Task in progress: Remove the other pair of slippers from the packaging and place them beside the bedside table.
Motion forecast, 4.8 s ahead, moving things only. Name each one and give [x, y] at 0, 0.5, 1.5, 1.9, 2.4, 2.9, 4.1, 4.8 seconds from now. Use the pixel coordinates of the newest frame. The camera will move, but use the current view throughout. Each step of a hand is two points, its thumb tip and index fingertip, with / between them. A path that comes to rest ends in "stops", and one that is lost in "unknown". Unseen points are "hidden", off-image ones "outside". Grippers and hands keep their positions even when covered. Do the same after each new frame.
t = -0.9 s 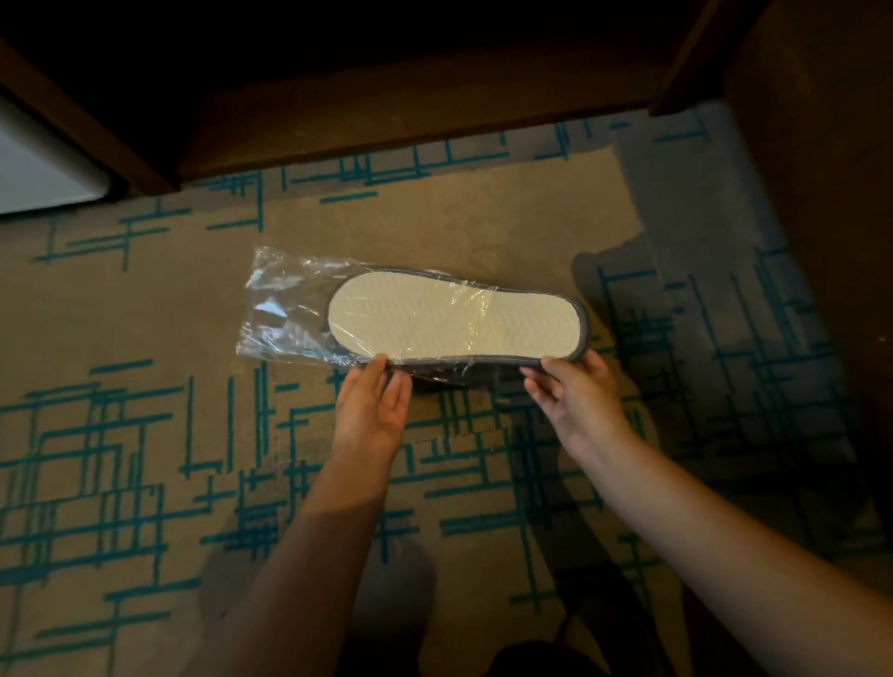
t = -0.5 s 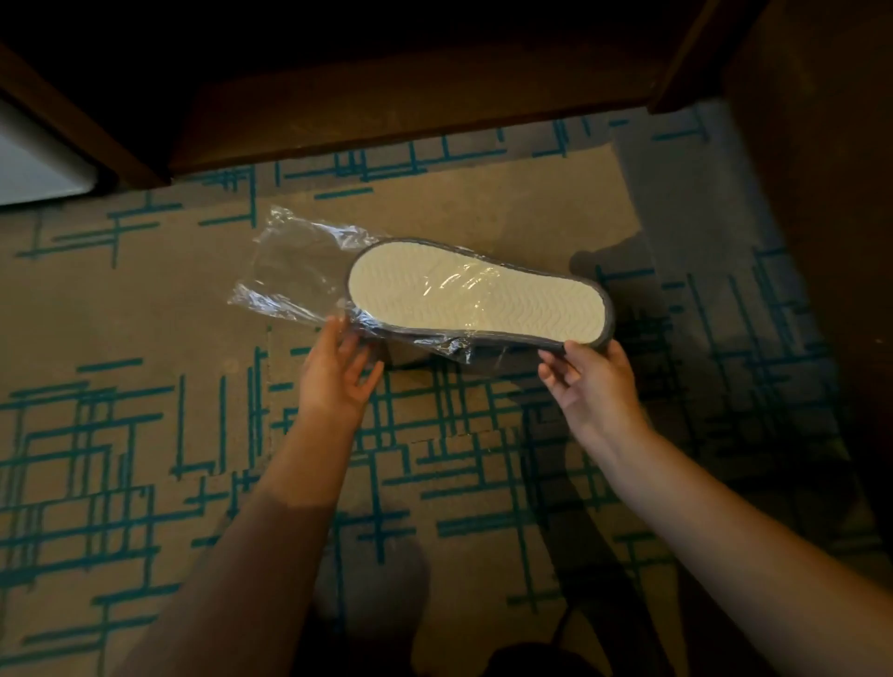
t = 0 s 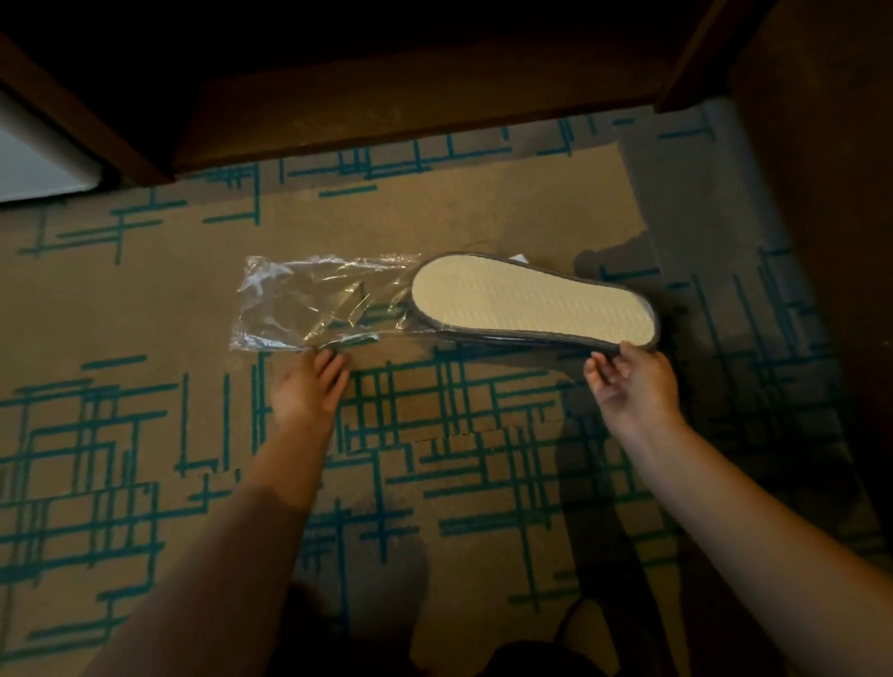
clear plastic bag: [339, 302] [303, 327] [285, 268] [277, 284] [269, 248] [287, 207] stops
white slipper with grey trim: [533, 300] [502, 314] [483, 316] [487, 327] [474, 348] [453, 363] [434, 226] [431, 291]
white slipper with grey trim: hidden hidden hidden hidden hidden hidden [481, 373] [523, 384]
left hand: [304, 354]/[313, 346] [409, 371]/[384, 310] [356, 325]/[332, 271] [351, 337]/[344, 289] [356, 322]/[341, 283] [417, 429]/[433, 354] [322, 267]/[330, 255] [380, 329]/[364, 276]
right hand: [613, 343]/[613, 331] [577, 355]/[572, 350] [500, 386]/[528, 311] [504, 404]/[537, 327] [501, 421]/[525, 338] [498, 422]/[493, 346] [501, 352]/[486, 309] [513, 475]/[487, 430]

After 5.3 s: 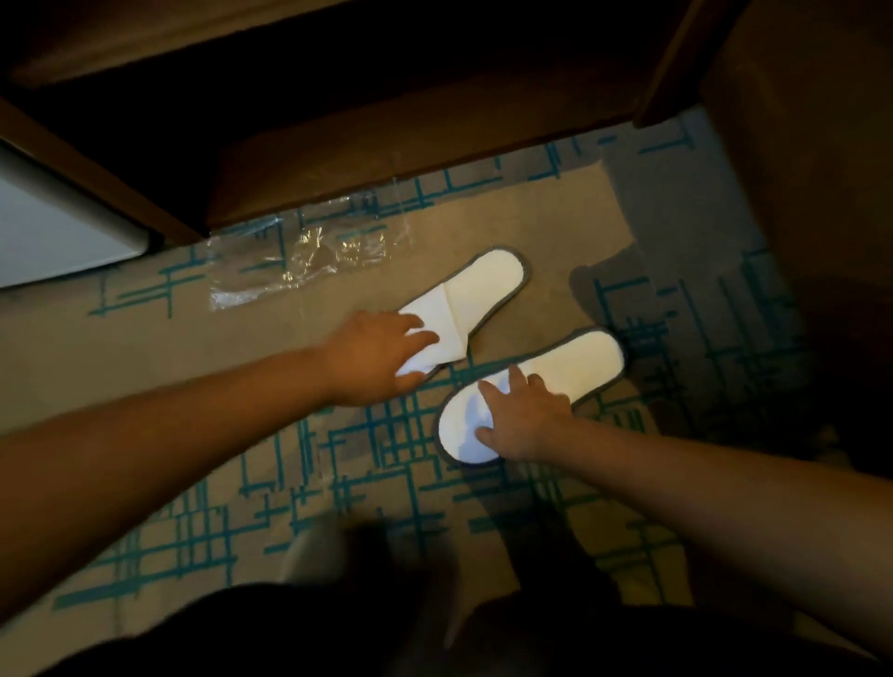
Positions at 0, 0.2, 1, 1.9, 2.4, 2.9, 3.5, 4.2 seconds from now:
white slipper with grey trim: [449, 313] [446, 317] [509, 324] [615, 333] [649, 310] [641, 299] stops
white slipper with grey trim: [533, 391] [530, 391] [550, 400] [640, 407] [671, 381] [671, 368] [675, 367] [682, 366]
left hand: [433, 369]/[431, 339] [418, 378]/[424, 337] [408, 375]/[464, 343] [518, 348]/[553, 341] [569, 341]/[581, 326] [529, 329]/[574, 313] [540, 330]/[568, 311] [532, 349]/[566, 326]
right hand: [471, 423]/[476, 374] [443, 410]/[477, 357] [429, 463]/[491, 427] [519, 447]/[566, 420] [555, 427]/[595, 399] [555, 419]/[599, 390] [562, 419]/[598, 393] [554, 424]/[582, 388]

